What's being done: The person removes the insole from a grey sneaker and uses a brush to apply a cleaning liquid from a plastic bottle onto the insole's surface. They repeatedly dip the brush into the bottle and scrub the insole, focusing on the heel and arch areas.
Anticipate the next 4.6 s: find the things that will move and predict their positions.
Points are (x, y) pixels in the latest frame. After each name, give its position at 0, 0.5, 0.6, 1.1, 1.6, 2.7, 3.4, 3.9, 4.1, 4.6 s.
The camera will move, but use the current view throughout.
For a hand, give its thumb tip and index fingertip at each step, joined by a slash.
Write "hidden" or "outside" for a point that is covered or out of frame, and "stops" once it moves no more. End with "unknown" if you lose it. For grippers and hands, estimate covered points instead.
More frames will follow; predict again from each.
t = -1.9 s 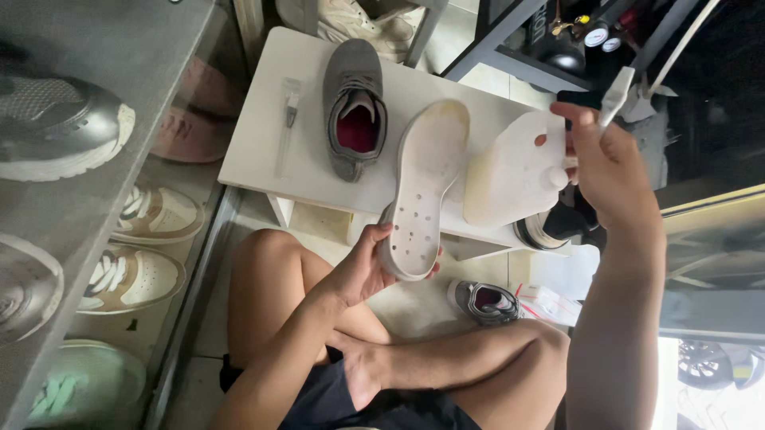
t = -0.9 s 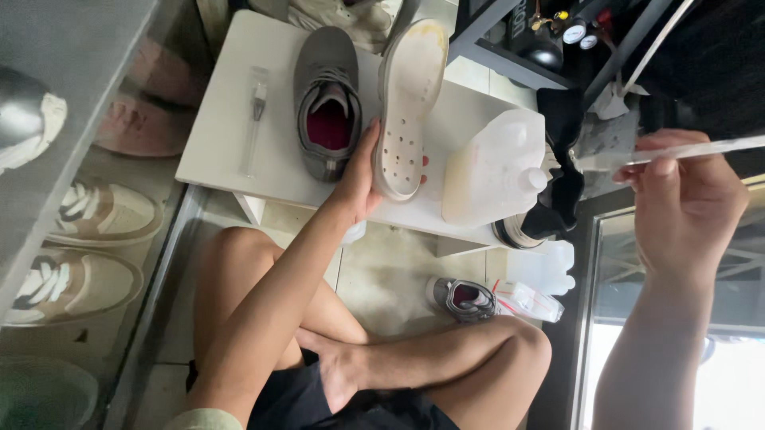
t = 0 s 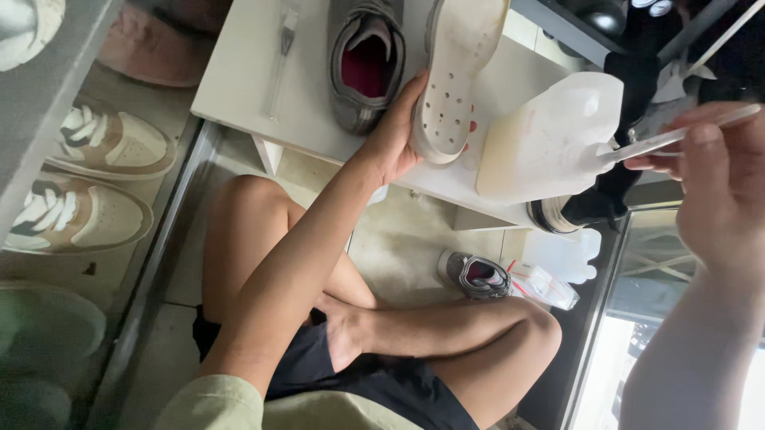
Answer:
clear-handled brush: (663, 140) (634, 140) (629, 142) (627, 144) (623, 149) (627, 149) (625, 150) (653, 150) (674, 147) (714, 144)
right hand: (703, 135)/(683, 131) (671, 127)/(666, 126) (654, 132)/(645, 133) (632, 145)/(631, 144) (618, 150)/(621, 151) (615, 152)/(625, 160) (626, 156)/(621, 153) (696, 148)/(685, 149) (720, 141)/(715, 142) (722, 140)/(739, 137)

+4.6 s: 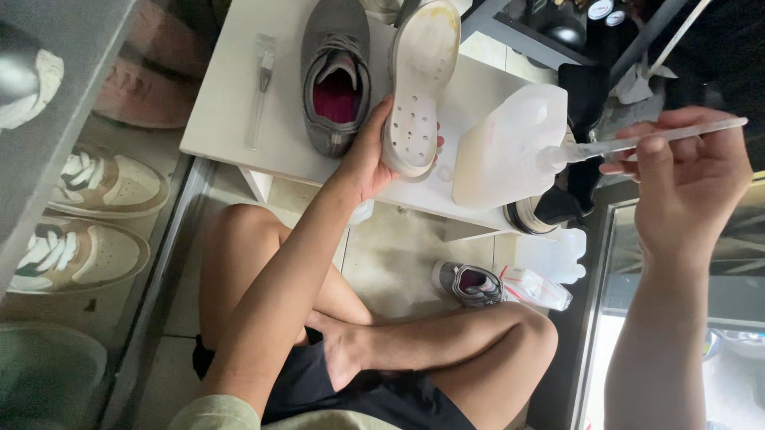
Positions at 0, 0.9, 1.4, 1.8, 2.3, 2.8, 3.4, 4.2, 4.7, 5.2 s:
white shoe sole: (418, 88) (420, 91) (420, 91) (420, 90) (420, 90) (421, 90) (421, 92) (434, 106) (483, 94) (527, 105)
clear-handled brush: (646, 140) (599, 146) (590, 149) (590, 151) (589, 152) (596, 155) (598, 160) (600, 159) (614, 147) (599, 160)
left hand: (392, 105)/(430, 114) (393, 105)/(433, 118) (394, 106)/(432, 116) (393, 106)/(435, 120) (394, 104)/(434, 118) (395, 106)/(434, 118) (395, 105)/(435, 120) (412, 114)/(435, 127) (439, 125)/(456, 115) (469, 141)/(498, 125)
right hand: (651, 136)/(666, 132) (631, 145)/(619, 148) (618, 146)/(605, 157) (620, 143)/(602, 159) (614, 140)/(601, 157) (621, 141)/(613, 164) (630, 141)/(617, 169) (636, 135)/(613, 180) (644, 142)/(619, 164) (620, 166)/(630, 153)

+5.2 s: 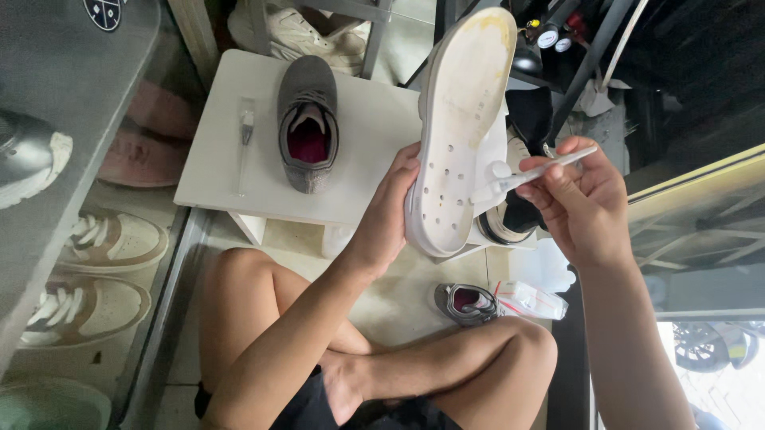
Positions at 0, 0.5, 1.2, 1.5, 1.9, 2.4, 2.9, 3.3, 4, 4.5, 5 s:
white shoe sole: (460, 134) (463, 133) (476, 153) (472, 162) (467, 167) (467, 167) (469, 169) (445, 154) (427, 165) (408, 159) (430, 173)
clear-handled brush: (535, 172) (525, 168) (524, 173) (533, 166) (530, 172) (501, 211) (541, 164) (500, 181) (492, 176) (474, 176) (492, 179)
left hand: (416, 169)/(442, 152) (415, 165)/(444, 149) (421, 190)/(452, 175) (416, 199)/(448, 184) (413, 201)/(446, 189) (417, 204)/(444, 189) (411, 205)/(444, 192) (385, 182)/(420, 169) (374, 179)/(410, 173) (358, 173)/(400, 166) (375, 210)/(410, 199)
right hand: (552, 175)/(560, 163) (542, 167)/(546, 158) (533, 173)/(539, 161) (545, 166)/(553, 157) (538, 174)/(544, 163) (512, 210)/(517, 200) (557, 163)/(566, 155) (510, 180)/(518, 167) (511, 166)/(513, 165) (483, 171)/(493, 163) (503, 173)/(510, 169)

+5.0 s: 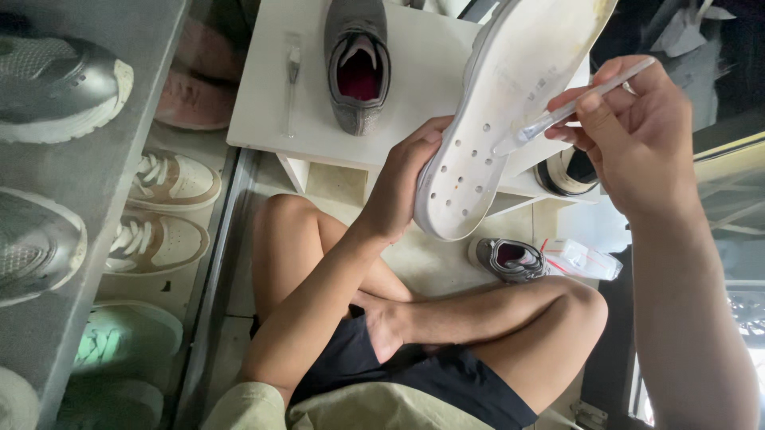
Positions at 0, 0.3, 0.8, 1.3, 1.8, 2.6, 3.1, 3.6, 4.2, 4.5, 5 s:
white shoe sole: (502, 99) (504, 111) (525, 120) (533, 121) (534, 118) (523, 117) (514, 122) (507, 124) (489, 121) (482, 116) (489, 114)
clear-handled brush: (573, 107) (588, 109) (603, 110) (616, 118) (559, 160) (550, 165) (589, 133) (532, 163) (584, 127) (568, 136) (575, 133)
left hand: (437, 141)/(474, 131) (442, 153)/(477, 141) (456, 161)/(489, 148) (463, 164)/(495, 153) (465, 160)/(501, 143) (459, 158)/(492, 140) (453, 164)/(483, 144) (446, 166)/(479, 147) (435, 152)/(478, 155) (434, 147)/(463, 137) (435, 152)/(471, 135)
right hand: (587, 100)/(598, 93) (605, 99)/(613, 103) (621, 90)/(625, 107) (635, 98)/(642, 112) (560, 150)/(568, 150) (547, 162)/(556, 156) (591, 124)/(594, 121) (530, 154)/(538, 150) (597, 117)/(604, 120) (587, 124)/(587, 128) (600, 120)/(599, 122)

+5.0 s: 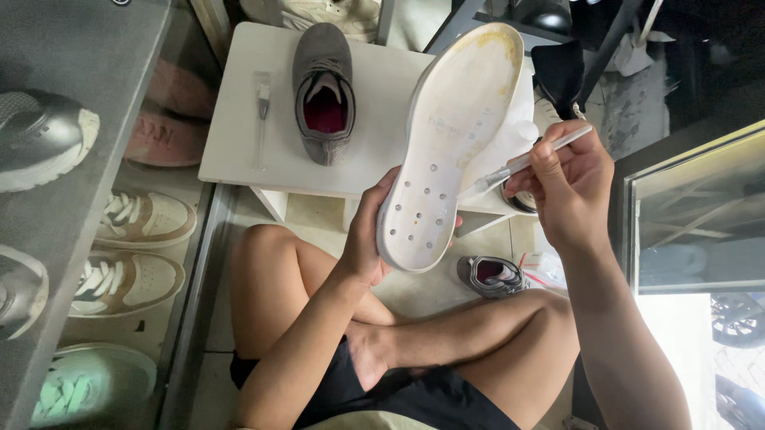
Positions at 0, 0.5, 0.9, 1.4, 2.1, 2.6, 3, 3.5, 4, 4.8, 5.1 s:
white shoe sole: (445, 147) (447, 143) (448, 154) (456, 176) (468, 206) (453, 212) (452, 217) (441, 223) (392, 213) (298, 155) (306, 126)
clear-handled brush: (526, 160) (501, 185) (504, 175) (541, 155) (549, 192) (555, 219) (533, 233) (521, 235) (511, 202) (403, 170) (400, 161)
left hand: (396, 185)/(431, 165) (394, 193)/(419, 171) (398, 200)/(426, 174) (401, 222)/(432, 202) (403, 265)/(436, 235) (389, 268)/(430, 251) (392, 270)/(431, 251) (386, 268)/(424, 253) (345, 258)/(379, 244) (269, 232)/(300, 211) (257, 175)/(295, 163)
right hand: (546, 148)/(547, 149) (507, 172)/(513, 176) (516, 160)/(517, 163) (556, 139)/(562, 147) (570, 179)/(576, 186) (577, 221)/(592, 218) (555, 240)/(566, 235) (539, 240)/(549, 239) (533, 217)/(546, 215) (393, 211)/(400, 181) (388, 210)/(398, 175)

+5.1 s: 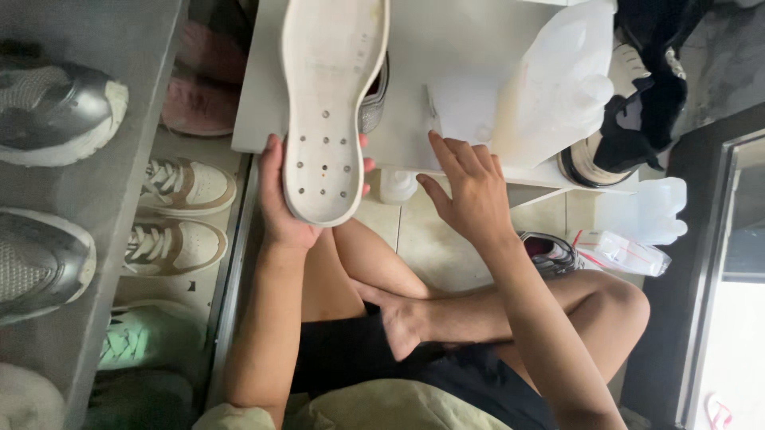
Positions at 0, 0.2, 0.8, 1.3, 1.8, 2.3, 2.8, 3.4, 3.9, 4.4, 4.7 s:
white shoe sole: (329, 90) (402, 97) (434, 83) (426, 87) stops
brush in clear plastic sleeve: (290, 86) (290, 86) (290, 86) (290, 86) (285, 70) (278, 60) (422, 143) (448, 154) (442, 163) (439, 168) (437, 160)
left hand: (279, 147)/(318, 132) (356, 144)/(390, 126) (413, 100)/(427, 116) (414, 120)/(401, 120) (290, 87)/(275, 96) (290, 114)/(276, 89) (437, 162)/(441, 140) (463, 178)/(466, 167) (455, 182)/(450, 174) (449, 190)/(445, 198) (451, 186)/(446, 192)
right hand: (423, 181)/(434, 142) (437, 170)/(440, 140) (454, 179)/(453, 165) (444, 181)/(446, 162) (447, 183)/(446, 168) (467, 192)/(460, 183) (449, 209)/(433, 209) (459, 207)/(442, 218) (453, 212)/(439, 213) (448, 213)/(437, 236) (447, 212)/(436, 230)

